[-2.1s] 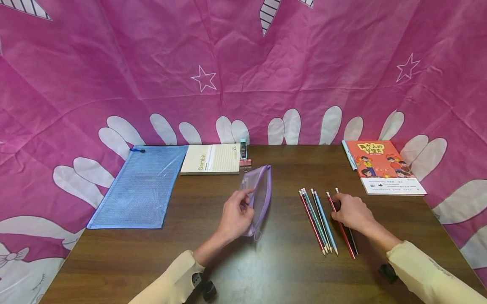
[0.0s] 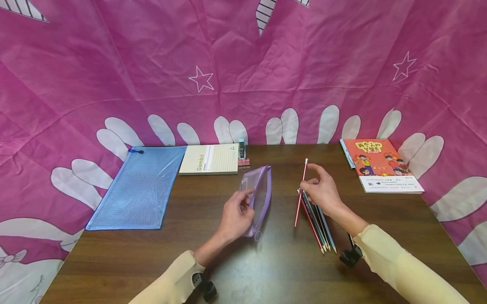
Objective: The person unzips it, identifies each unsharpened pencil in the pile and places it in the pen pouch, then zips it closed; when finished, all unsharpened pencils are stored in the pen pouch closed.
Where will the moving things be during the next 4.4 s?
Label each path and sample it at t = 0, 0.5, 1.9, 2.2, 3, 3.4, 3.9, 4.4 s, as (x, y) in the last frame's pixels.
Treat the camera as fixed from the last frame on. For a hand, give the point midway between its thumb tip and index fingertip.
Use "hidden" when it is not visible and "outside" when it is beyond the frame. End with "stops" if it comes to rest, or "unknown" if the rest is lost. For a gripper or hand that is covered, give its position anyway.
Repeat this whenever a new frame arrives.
red unsharpened pencil: (301, 193) (282, 187) (258, 195) (257, 195) (251, 192) hidden hidden hidden
right hand: (303, 176) (285, 170) (260, 185) (260, 187) (302, 184) (328, 187) (340, 201) (337, 205)

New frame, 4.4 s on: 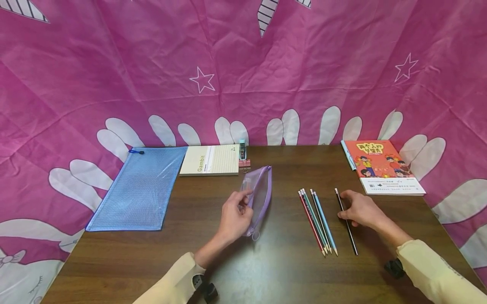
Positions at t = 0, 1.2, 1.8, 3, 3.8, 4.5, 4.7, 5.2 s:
black unsharpened pencil: (346, 221) (338, 212) (310, 199) (275, 185) (263, 196) (258, 196) hidden hidden
right hand: (339, 207) (336, 196) (310, 184) (278, 174) (266, 186) (262, 190) (267, 190) (276, 187)

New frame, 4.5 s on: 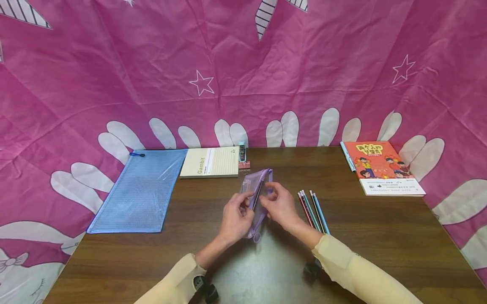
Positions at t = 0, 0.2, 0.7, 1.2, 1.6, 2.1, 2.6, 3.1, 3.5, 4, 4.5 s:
purple mesh zipper pen pouch: (256, 203) (256, 202) (256, 203) (256, 207) (253, 211) (246, 214) (249, 211) (251, 209) (259, 206) stops
left hand: (249, 203) (246, 202) (245, 204) (246, 210) (244, 215) (223, 224) (221, 228) (219, 226) (219, 225) (222, 229) (224, 228)
right hand: (261, 192) (266, 191) (275, 189) (273, 180) (270, 188) (275, 190) (281, 194) (266, 213) (224, 226) (214, 227) (217, 223)

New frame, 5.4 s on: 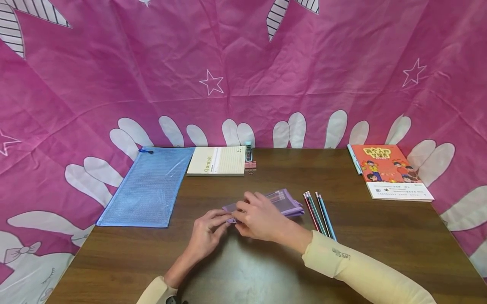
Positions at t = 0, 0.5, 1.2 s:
right hand: (234, 220) (266, 212) (302, 218)

